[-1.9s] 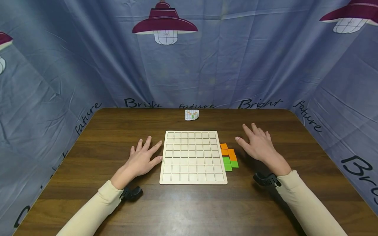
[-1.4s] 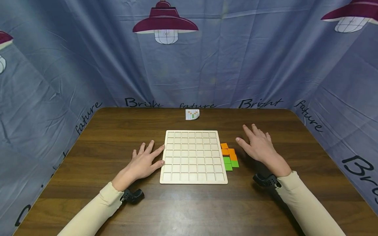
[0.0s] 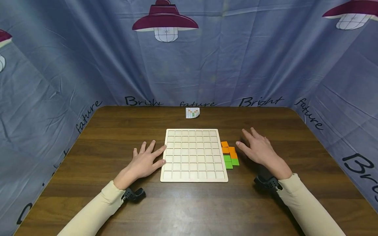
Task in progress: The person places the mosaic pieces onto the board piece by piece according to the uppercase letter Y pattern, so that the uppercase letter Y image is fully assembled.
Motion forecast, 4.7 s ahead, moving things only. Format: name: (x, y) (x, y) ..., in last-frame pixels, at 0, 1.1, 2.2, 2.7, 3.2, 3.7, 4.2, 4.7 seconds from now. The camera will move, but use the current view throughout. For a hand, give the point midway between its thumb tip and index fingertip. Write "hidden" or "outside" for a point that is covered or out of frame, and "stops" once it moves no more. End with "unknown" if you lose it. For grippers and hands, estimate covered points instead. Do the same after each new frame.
right hand: (244, 136) (240, 159) (238, 161) (238, 162) stops

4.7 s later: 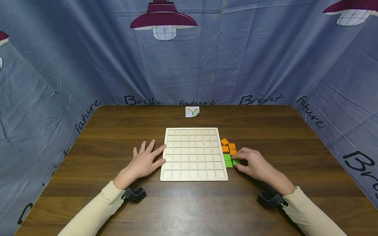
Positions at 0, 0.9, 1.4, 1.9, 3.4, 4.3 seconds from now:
green square mosaic tile: (236, 163) (221, 153) (211, 151) (204, 151) (195, 153) (192, 162)
right hand: (237, 163) (222, 154) (212, 151) (205, 152) (196, 154) (193, 163)

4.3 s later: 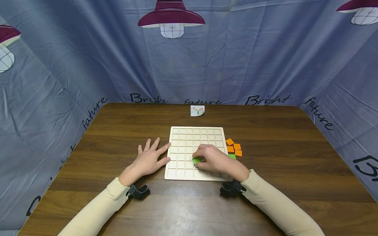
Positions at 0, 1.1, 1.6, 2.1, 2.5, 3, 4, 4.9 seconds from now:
right hand: (198, 162) (198, 165) (199, 165) (200, 164) (208, 160) (225, 159) (240, 165) (238, 167)

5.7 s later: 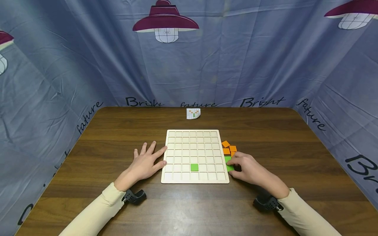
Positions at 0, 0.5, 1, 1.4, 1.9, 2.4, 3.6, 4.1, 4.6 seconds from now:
green square mosaic tile: (230, 168) (230, 168) (230, 168) (230, 167) (231, 167) (229, 164) (202, 157) (196, 158) (194, 159)
right hand: (232, 170) (231, 170) (232, 169) (232, 168) (233, 168) (231, 165) (204, 157) (197, 159) (196, 160)

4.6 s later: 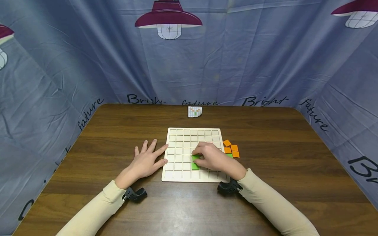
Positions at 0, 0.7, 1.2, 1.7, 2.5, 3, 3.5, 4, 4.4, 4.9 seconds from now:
right hand: (197, 158) (197, 158) (197, 159) (195, 158) (196, 158) (199, 154) (215, 152) (229, 155) stops

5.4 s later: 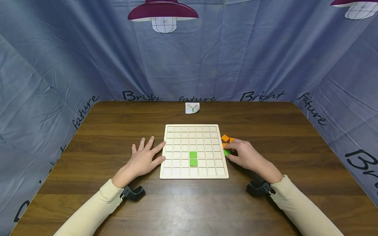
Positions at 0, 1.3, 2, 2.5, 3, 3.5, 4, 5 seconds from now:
green square mosaic tile: (227, 153) (228, 156) (228, 156) (228, 155) (226, 153) (216, 150) (205, 148) (193, 146)
right hand: (230, 153) (229, 157) (229, 157) (230, 156) (227, 154) (218, 150) (207, 149) (195, 147)

